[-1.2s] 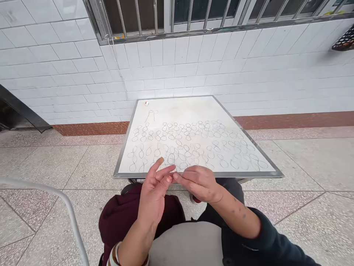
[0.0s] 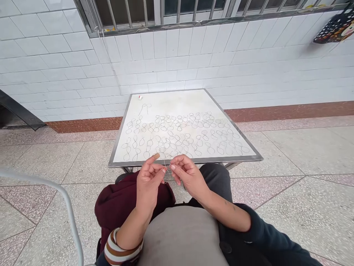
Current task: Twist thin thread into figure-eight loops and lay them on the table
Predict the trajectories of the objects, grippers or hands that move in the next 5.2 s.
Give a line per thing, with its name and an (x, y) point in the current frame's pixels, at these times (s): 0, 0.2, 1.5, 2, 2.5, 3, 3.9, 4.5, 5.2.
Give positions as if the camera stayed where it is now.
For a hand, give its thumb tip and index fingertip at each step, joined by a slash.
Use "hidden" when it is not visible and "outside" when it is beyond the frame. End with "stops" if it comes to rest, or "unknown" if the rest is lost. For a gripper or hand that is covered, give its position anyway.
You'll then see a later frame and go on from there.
thin dark looped thread: (167, 166) (167, 166) (169, 183) (170, 185) (165, 189) (170, 193) (171, 189) (166, 164) (170, 169)
left hand: (165, 168)/(158, 156) (165, 168)/(158, 156) (159, 186)/(167, 177) (160, 188)/(170, 174) (162, 191)/(166, 173) (166, 197)/(171, 180) (158, 192)/(167, 178) (148, 168)/(142, 153) (168, 171)/(160, 159)
right hand: (171, 166)/(171, 164) (171, 165)/(171, 163) (187, 180)/(176, 182) (187, 184)/(179, 186) (174, 188)/(168, 190) (175, 196)/(177, 199) (191, 185)/(186, 190) (179, 175)/(174, 176) (173, 171)/(171, 169)

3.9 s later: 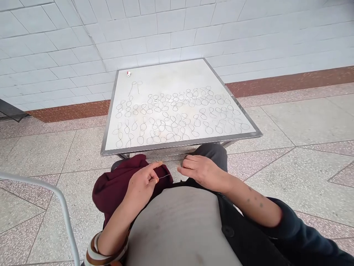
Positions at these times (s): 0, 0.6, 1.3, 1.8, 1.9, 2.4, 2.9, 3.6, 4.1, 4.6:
thin dark looped thread: (166, 175) (160, 151) (164, 157) (168, 161) (168, 160) (164, 157) (163, 157) (161, 164) (163, 174) (162, 175)
left hand: (154, 179)/(162, 164) (139, 158)/(131, 140) (162, 158)/(153, 146) (166, 162)/(157, 147) (165, 162)/(155, 147) (160, 158)/(150, 147) (160, 159)/(147, 147) (161, 166)/(151, 150) (165, 168)/(157, 153) (163, 167)/(157, 154)
right hand: (187, 170)/(182, 174) (174, 162)/(169, 163) (167, 159)/(165, 156) (167, 153)/(166, 151) (167, 153)/(166, 151) (166, 153)/(165, 150) (164, 154)/(160, 145) (160, 159)/(159, 162) (160, 162)/(161, 166) (162, 161)/(158, 160)

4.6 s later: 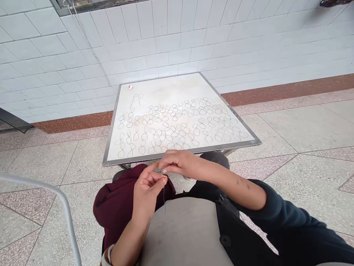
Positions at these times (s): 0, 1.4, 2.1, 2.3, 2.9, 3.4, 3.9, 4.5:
thin dark looped thread: (164, 185) (166, 186) (166, 183) (165, 183) (158, 181) (156, 174) (146, 168) (141, 168)
left hand: (165, 177)/(159, 163) (164, 180)/(156, 163) (161, 176)/(149, 156) (160, 176)/(148, 158) (153, 171)/(139, 156) (148, 168)/(133, 156) (136, 164)/(120, 155) (128, 161)/(112, 151)
right hand: (164, 171)/(160, 170) (163, 167)/(163, 171) (159, 164)/(158, 167) (159, 163)/(157, 166) (163, 153)/(157, 158) (157, 169)/(154, 166) (156, 184)/(157, 188) (160, 176)/(158, 179)

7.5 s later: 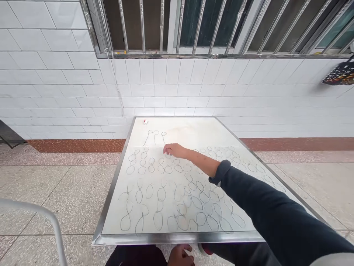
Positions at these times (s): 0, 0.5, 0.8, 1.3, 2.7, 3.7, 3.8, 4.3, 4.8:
left hand: (193, 253)/(192, 251) (195, 264)/(194, 259) outside/(194, 258) outside/(196, 258) (200, 264)/(199, 256) (198, 259)/(197, 253) (197, 258)/(196, 253) (197, 258)/(196, 253) (198, 257)/(194, 249)
right hand: (168, 153)/(164, 156) (181, 187)/(179, 190) (169, 156)/(171, 154) (169, 154)/(171, 152) (228, 207)/(225, 207) (201, 240)/(200, 242) (202, 242)/(201, 242) (203, 238)/(202, 237) (222, 252)/(215, 249)

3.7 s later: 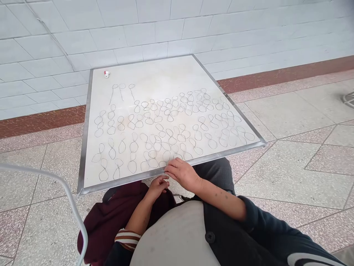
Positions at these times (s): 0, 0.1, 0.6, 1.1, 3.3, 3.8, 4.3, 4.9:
thin dark looped thread: hidden hidden hidden hidden (202, 93) (196, 96) (192, 98) (188, 193)
right hand: (166, 172)/(167, 172) (167, 172)/(167, 173) (168, 169)/(168, 170) (180, 174)/(175, 174) (203, 91)/(204, 91) (196, 93)/(198, 92) (197, 97)/(195, 99) (198, 194)/(190, 196)

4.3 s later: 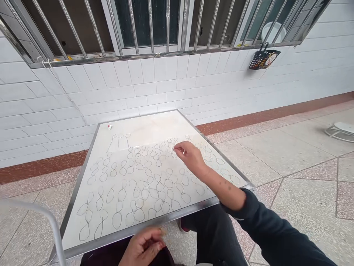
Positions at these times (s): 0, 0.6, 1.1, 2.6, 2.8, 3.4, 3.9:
thin dark looped thread: (173, 150) (154, 257) outside outside outside outside outside
right hand: (176, 149)/(176, 150) (162, 258)/(153, 260) outside outside/(151, 256) (183, 257)/(161, 255) outside outside

